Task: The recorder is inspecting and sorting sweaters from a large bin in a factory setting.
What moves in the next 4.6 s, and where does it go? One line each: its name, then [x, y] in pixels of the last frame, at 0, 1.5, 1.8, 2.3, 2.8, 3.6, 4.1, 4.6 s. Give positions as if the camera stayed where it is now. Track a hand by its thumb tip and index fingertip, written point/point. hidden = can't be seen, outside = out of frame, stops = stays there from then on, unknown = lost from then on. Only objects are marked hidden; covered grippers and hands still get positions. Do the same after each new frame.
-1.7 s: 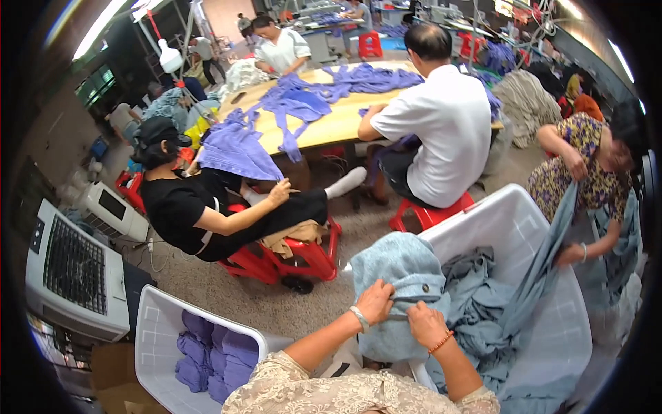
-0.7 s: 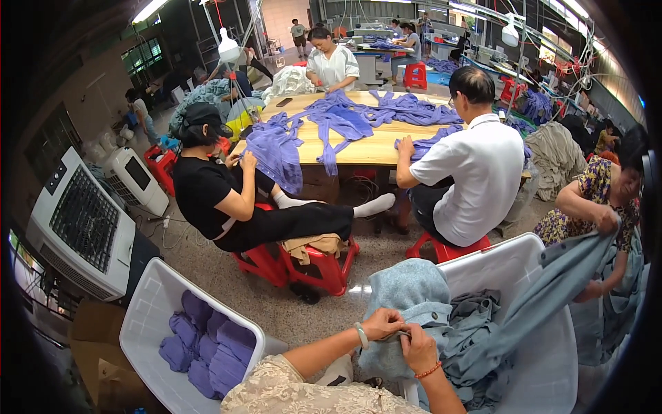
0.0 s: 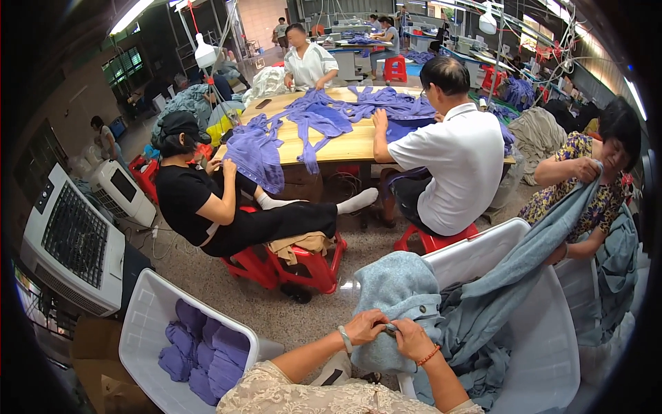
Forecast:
left hand: [384, 327]/[386, 322] [424, 320]/[420, 320] [424, 323]/[418, 323] [411, 321]/[411, 319] [395, 328]/[398, 325] [406, 340]/[409, 335] [421, 338]/[422, 331] [432, 336]/[428, 334]
right hand: [395, 332]/[393, 325] [422, 330]/[425, 324] [421, 331]/[426, 320] [420, 330]/[418, 322] [408, 338]/[413, 336] [405, 365]/[408, 358] [427, 354]/[428, 352] [429, 351]/[432, 347]

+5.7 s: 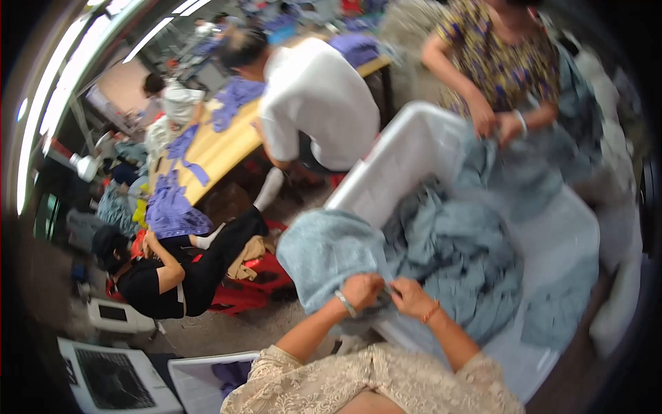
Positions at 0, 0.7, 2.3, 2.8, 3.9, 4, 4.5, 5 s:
light blue buttoned knit cardigan: [331, 259] [349, 260] [366, 272] stops
light blue buttoned knit cardigan: hidden [432, 297] [434, 244] [512, 254] [525, 327] [530, 322] [533, 290] [535, 267]
left hand: [378, 288]/[381, 285] [370, 287]/[372, 280] [402, 140]/[413, 103] [444, 174]/[448, 175] [492, 318]/[483, 315] [496, 294]/[481, 296] [466, 218]/[479, 208] [486, 146]/[487, 147]
right hand: [392, 294]/[388, 285] [421, 301]/[433, 293] [469, 257]/[471, 253] [580, 278]/[581, 270] [565, 322]/[571, 314] [583, 308]/[589, 303] [620, 303]/[626, 293] [619, 291]/[623, 285]

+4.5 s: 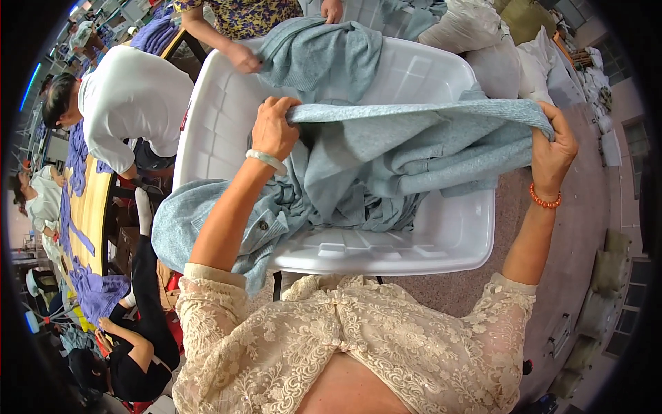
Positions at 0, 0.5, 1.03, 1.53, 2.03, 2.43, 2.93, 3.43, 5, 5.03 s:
light blue buttoned knit cardigan: [398, 147] [384, 124] [358, 111] [334, 143] [153, 304] [191, 241] [197, 242] [190, 234] [191, 246] [190, 248]
left hand: [288, 120]/[296, 103] [261, 45]/[268, 45] [232, 34]/[242, 29] [206, 45]/[241, 36] [109, 391]/[89, 372] [203, 321]/[197, 318] [202, 277]/[193, 272] [186, 291]/[180, 287] [204, 300]/[203, 295] [204, 301]/[204, 297]
right hand: [533, 115]/[535, 101] [526, 107]/[528, 99] [522, 99]/[525, 90] [444, 56]/[436, 53] [68, 298]/[53, 286] [214, 281]/[207, 280] [209, 247]/[208, 237] [203, 280]/[188, 272] [216, 196]/[221, 196] [219, 191]/[224, 191]

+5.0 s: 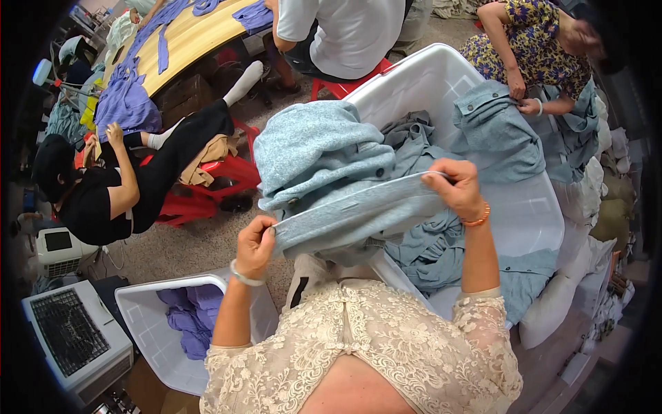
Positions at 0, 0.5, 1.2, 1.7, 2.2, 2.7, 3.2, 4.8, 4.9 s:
light blue buttoned knit cardigan: [329, 181] [324, 179] [328, 174] [338, 166] [342, 167] [341, 164] [339, 164] [348, 162] [347, 156]
left hand: [273, 229]/[278, 226] [309, 238]/[298, 227] [311, 239]/[313, 230] [292, 198]/[291, 186] [293, 198]/[292, 197] [308, 213]/[306, 213] [305, 219]/[308, 215] [346, 172]/[348, 167] [341, 167]/[344, 162]
right hand: [423, 176]/[425, 180] [367, 196]/[365, 181] [329, 231]/[332, 228] [330, 229]/[326, 223] [322, 226]/[324, 220] [319, 225]/[316, 206] [324, 226]/[317, 212] [371, 202]/[374, 199] [372, 202]/[372, 199]

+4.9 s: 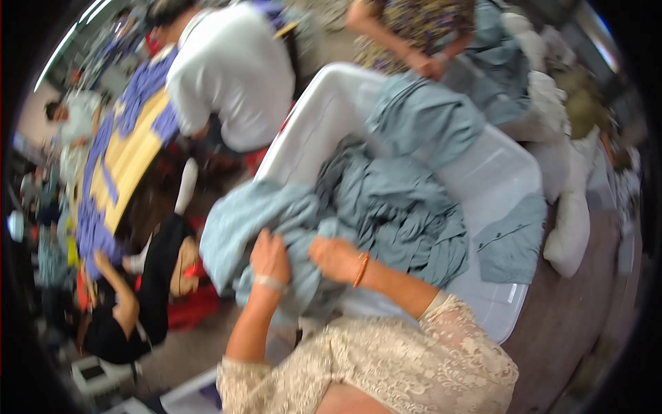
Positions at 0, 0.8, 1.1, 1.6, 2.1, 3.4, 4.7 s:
light blue buttoned knit cardigan: [277, 233] [280, 227] [278, 227] [289, 235] [283, 246] [276, 226] [284, 234]
left hand: [276, 245]/[277, 239] [287, 252]/[284, 253] [293, 258]/[292, 252] [293, 264]/[294, 260] [288, 268]/[289, 267] [328, 227]/[322, 223] [320, 253]/[320, 248]
right hand: [319, 260]/[319, 257] [298, 266]/[291, 249] [298, 265]/[294, 253] [304, 267]/[298, 260] [308, 270]/[301, 266] [339, 243]/[336, 238] [336, 258]/[328, 249]

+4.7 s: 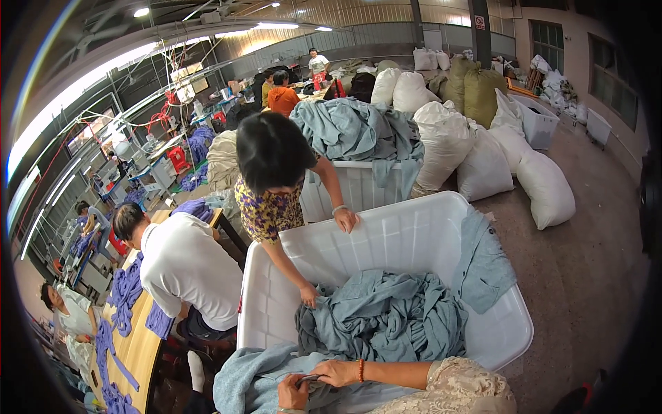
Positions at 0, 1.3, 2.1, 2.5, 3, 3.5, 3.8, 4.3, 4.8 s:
left hand: [304, 381]/[304, 377] [321, 372]/[312, 370] [309, 371]/[305, 365] [316, 385]/[309, 384] [318, 370]/[310, 372] [325, 388]/[319, 387] [330, 385]/[325, 383] [337, 365]/[332, 367] [352, 350]/[352, 353]
right hand: [319, 379]/[310, 376] [340, 392]/[335, 387] [348, 378]/[352, 376] [352, 385]/[353, 381] [354, 388]/[352, 384] [351, 382]/[349, 380] [350, 379]/[347, 376] [342, 374]/[341, 369] [356, 361]/[354, 358]

